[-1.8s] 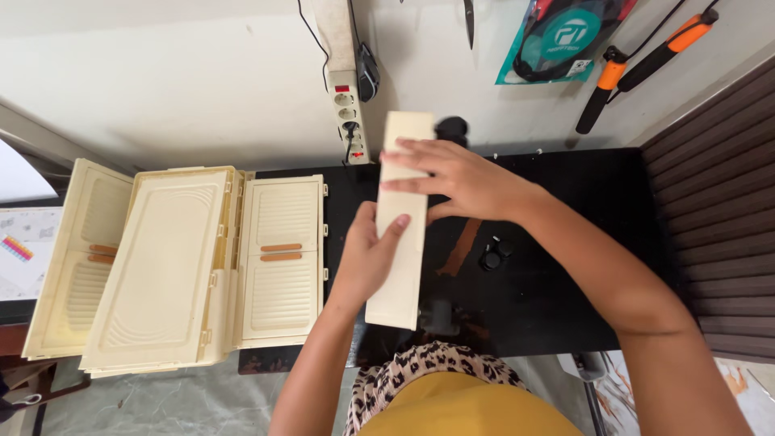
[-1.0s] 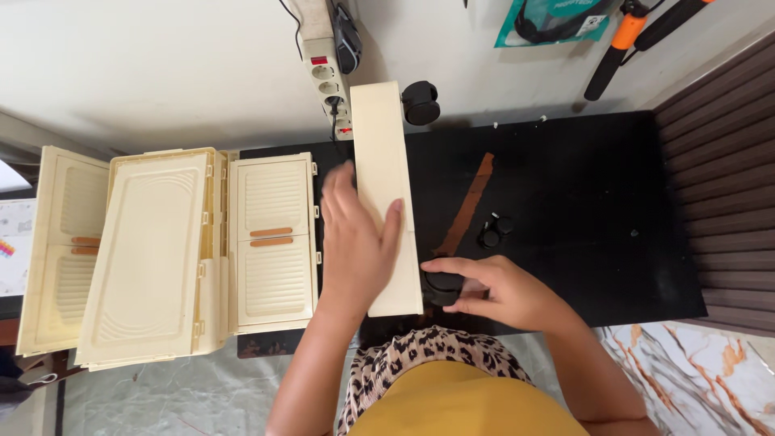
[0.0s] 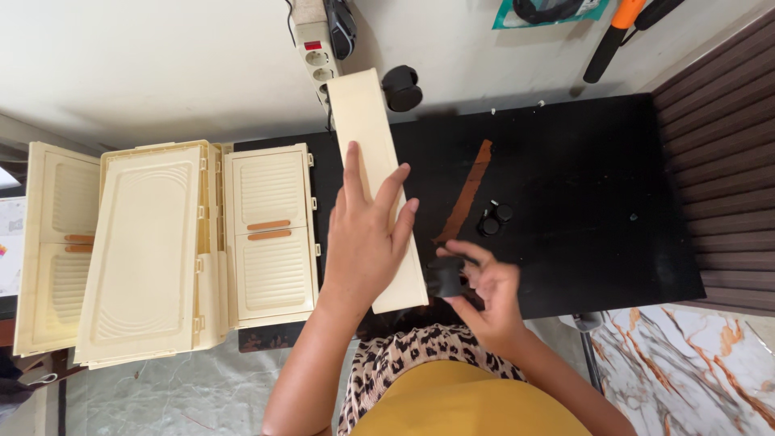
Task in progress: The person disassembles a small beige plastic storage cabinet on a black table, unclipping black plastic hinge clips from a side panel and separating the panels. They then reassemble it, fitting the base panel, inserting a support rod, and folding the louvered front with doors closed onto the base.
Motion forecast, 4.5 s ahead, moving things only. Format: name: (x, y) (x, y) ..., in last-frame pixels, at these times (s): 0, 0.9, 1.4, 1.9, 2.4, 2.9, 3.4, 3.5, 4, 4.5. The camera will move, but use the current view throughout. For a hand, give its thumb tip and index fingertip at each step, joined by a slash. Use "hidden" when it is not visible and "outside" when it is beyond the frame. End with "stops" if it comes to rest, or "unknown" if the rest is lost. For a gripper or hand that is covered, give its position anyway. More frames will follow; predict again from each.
beige plastic base panel: (377, 191) (393, 185) (341, 195) (339, 194) (341, 191) (327, 190) (333, 192) (331, 194) (319, 208) (310, 217)
black caster wheel: (446, 277) (471, 285) (414, 266) (409, 287) (413, 277) (395, 284) (399, 278) (398, 273) (392, 291) (388, 309)
black caster wheel: (402, 88) (419, 81) (364, 91) (362, 95) (364, 91) (347, 91) (359, 93) (355, 95) (343, 104) (336, 108)
left hand: (413, 203)/(404, 168) (429, 197)/(418, 158) (374, 204)/(366, 167) (370, 204)/(370, 174) (374, 200)/(373, 169) (355, 200)/(356, 170) (364, 203)/(368, 175) (362, 204)/(363, 177) (365, 231)/(350, 196) (349, 246)/(343, 209)
right hand: (444, 295)/(470, 281) (481, 319)/(474, 296) (432, 294)/(426, 240) (421, 305)/(430, 281) (430, 298)/(427, 304) (410, 304)/(389, 269) (408, 300)/(415, 248) (409, 295)/(412, 237) (403, 312)/(397, 262) (392, 335)/(402, 300)

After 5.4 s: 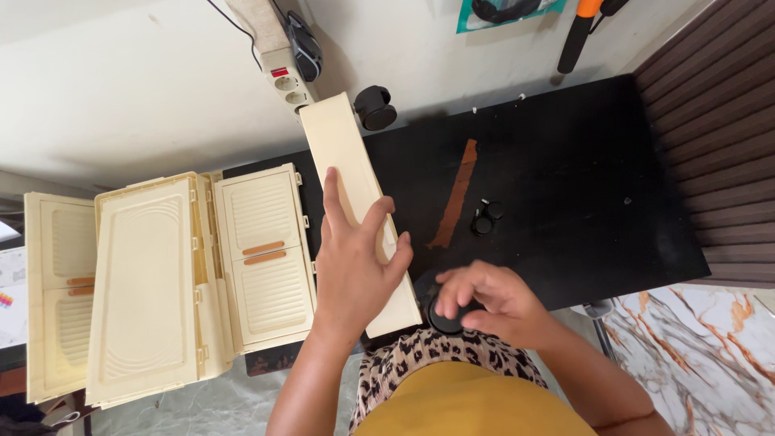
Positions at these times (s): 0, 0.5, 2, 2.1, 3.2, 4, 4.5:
beige plastic base panel: (358, 213) (354, 226) (327, 267) (322, 265) (353, 253) (316, 251) (339, 255)
black caster wheel: (448, 311) (430, 295) (434, 412) (426, 407) (452, 389) (516, 248) (471, 247)
black caster wheel: (374, 108) (373, 115) (355, 127) (349, 121) (391, 112) (325, 106) (393, 127)
left hand: (404, 239)/(390, 204) (398, 251)/(387, 215) (370, 313)/(367, 270) (363, 304)/(358, 263) (398, 301)/(398, 256) (322, 293)/(324, 253) (342, 322)/(351, 278)
right hand: (455, 322)/(463, 299) (439, 330)/(411, 272) (416, 427)/(416, 432) outside (452, 420)/(448, 393) (497, 258)/(517, 235) (453, 251)/(472, 233)

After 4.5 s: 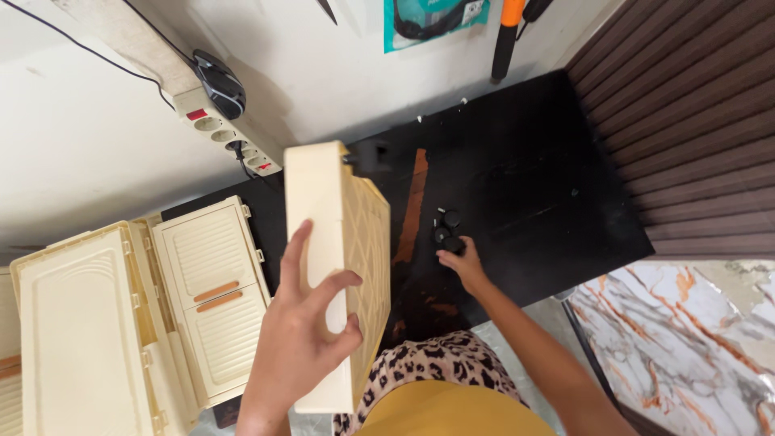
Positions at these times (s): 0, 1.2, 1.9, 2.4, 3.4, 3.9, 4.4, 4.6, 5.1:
beige plastic base panel: (339, 269) (208, 318) (174, 392) (110, 433) (144, 379) (154, 359) (177, 360) (183, 379) (187, 380)
black caster wheel: (451, 243) (361, 251) hidden hidden hidden hidden hidden hidden hidden
black caster wheel: (369, 156) (261, 205) (255, 269) (264, 284) (251, 279) (284, 246) (283, 273) (319, 260) (293, 289)
left hand: (350, 325)/(353, 287) (206, 387)/(220, 348) outside/(188, 404) outside/(149, 379) (191, 262)/(211, 242) (210, 261)/(221, 234) (233, 265)/(241, 237) (242, 285)/(253, 254) (244, 289)/(255, 260)
right hand: (435, 249)/(449, 231) (355, 259)/(358, 224) (344, 236)/(339, 221) (265, 298)/(255, 270) (256, 283)/(253, 267) (287, 267)/(272, 223) (275, 290)/(273, 247) (299, 275)/(307, 220) (278, 300)/(286, 253)

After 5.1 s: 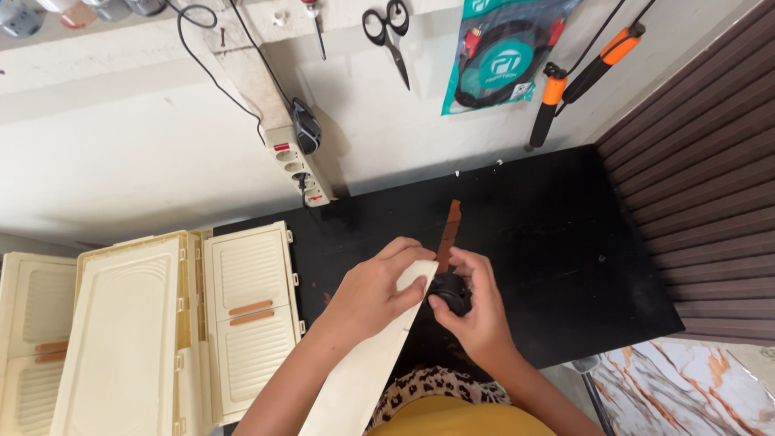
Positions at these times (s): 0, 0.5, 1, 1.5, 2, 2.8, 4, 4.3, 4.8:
beige plastic base panel: (369, 355) (373, 355) (369, 335) (371, 328) (374, 329) (372, 338) (382, 340) (385, 333) (387, 335)
black caster wheel: (449, 292) (455, 289) (450, 284) (446, 272) (454, 270) (446, 271) (460, 276) (460, 289) (460, 274)
left hand: (425, 283)/(430, 261) (431, 289)/(436, 265) (422, 267)/(426, 247) (419, 263)/(423, 241) (425, 270)/(427, 248) (423, 273)/(425, 250) (434, 277)/(435, 253) (436, 274)/(437, 250) (442, 287)/(437, 252)
right hand: (432, 300)/(447, 260) (435, 309)/(451, 272) (431, 292)/(442, 272) (432, 282)/(453, 241) (450, 276)/(445, 257) (427, 289)/(432, 257) (470, 292)/(457, 259) (451, 300)/(456, 282) (440, 294)/(452, 253)

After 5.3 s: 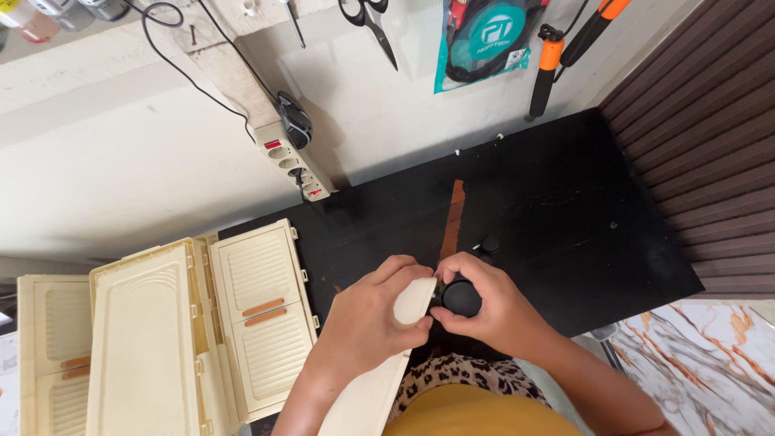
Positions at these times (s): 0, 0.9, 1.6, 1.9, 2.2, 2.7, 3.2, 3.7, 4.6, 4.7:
beige plastic base panel: (373, 375) (385, 343) (362, 368) (357, 370) (361, 357) (341, 298) (379, 275) (388, 294) (389, 298) (392, 275)
black caster wheel: (460, 298) (458, 293) (440, 292) (437, 293) (438, 292) (508, 233) (460, 262) (450, 263) (457, 258) (457, 258)
left hand: (427, 324)/(428, 275) (436, 301)/(438, 255) (415, 310)/(413, 265) (407, 311)/(404, 265) (397, 301)/(392, 257) (340, 252)/(329, 218) (364, 230)/(353, 205) (384, 238)/(369, 213) (379, 219)/(358, 204) (368, 200)/(345, 190)
right hand: (436, 316)/(448, 283) (447, 300)/(448, 288) (420, 299)/(420, 268) (417, 307)/(418, 281) (423, 291)/(421, 271) (498, 227)/(493, 220) (454, 260)/(460, 244) (446, 269)/(449, 246) (438, 268)/(431, 242) (447, 287)/(434, 258)

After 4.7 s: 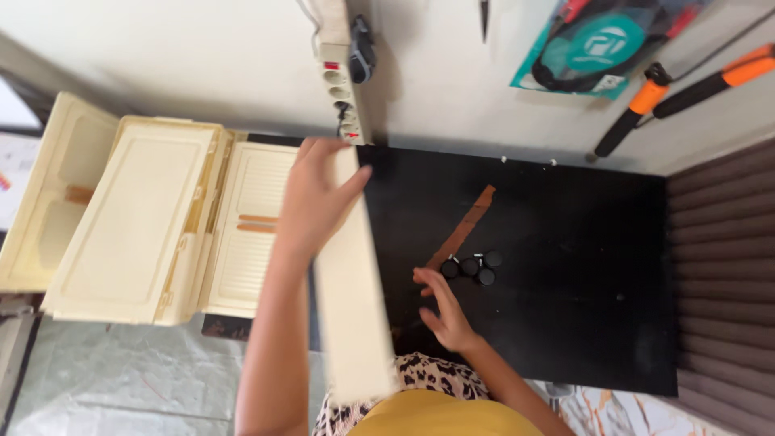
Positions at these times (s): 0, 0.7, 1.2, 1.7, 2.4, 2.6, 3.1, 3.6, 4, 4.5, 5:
beige plastic base panel: (351, 276) (414, 225) (299, 185) (204, 217) (160, 221) (148, 226) (140, 239) (137, 239) (129, 242) (136, 232) (136, 232)
left hand: (365, 171)/(344, 144) (267, 190)/(235, 167) (282, 396)/(264, 352) (172, 391)/(154, 356) (73, 310)/(79, 283) (64, 283)/(67, 272) (63, 262)/(72, 255) (67, 271)/(63, 258) (94, 271)/(85, 250) (200, 304)/(207, 292) (309, 354)/(316, 348)
right hand: (416, 311)/(419, 271) (450, 270)/(464, 250) (300, 287)/(326, 257) (126, 359)/(136, 319) (224, 278)/(232, 270) (189, 279)/(200, 272) (154, 285)/(174, 276) (145, 289)/(171, 271) (157, 300)/(180, 282) (264, 345)/(282, 332) (360, 373)/(376, 360)

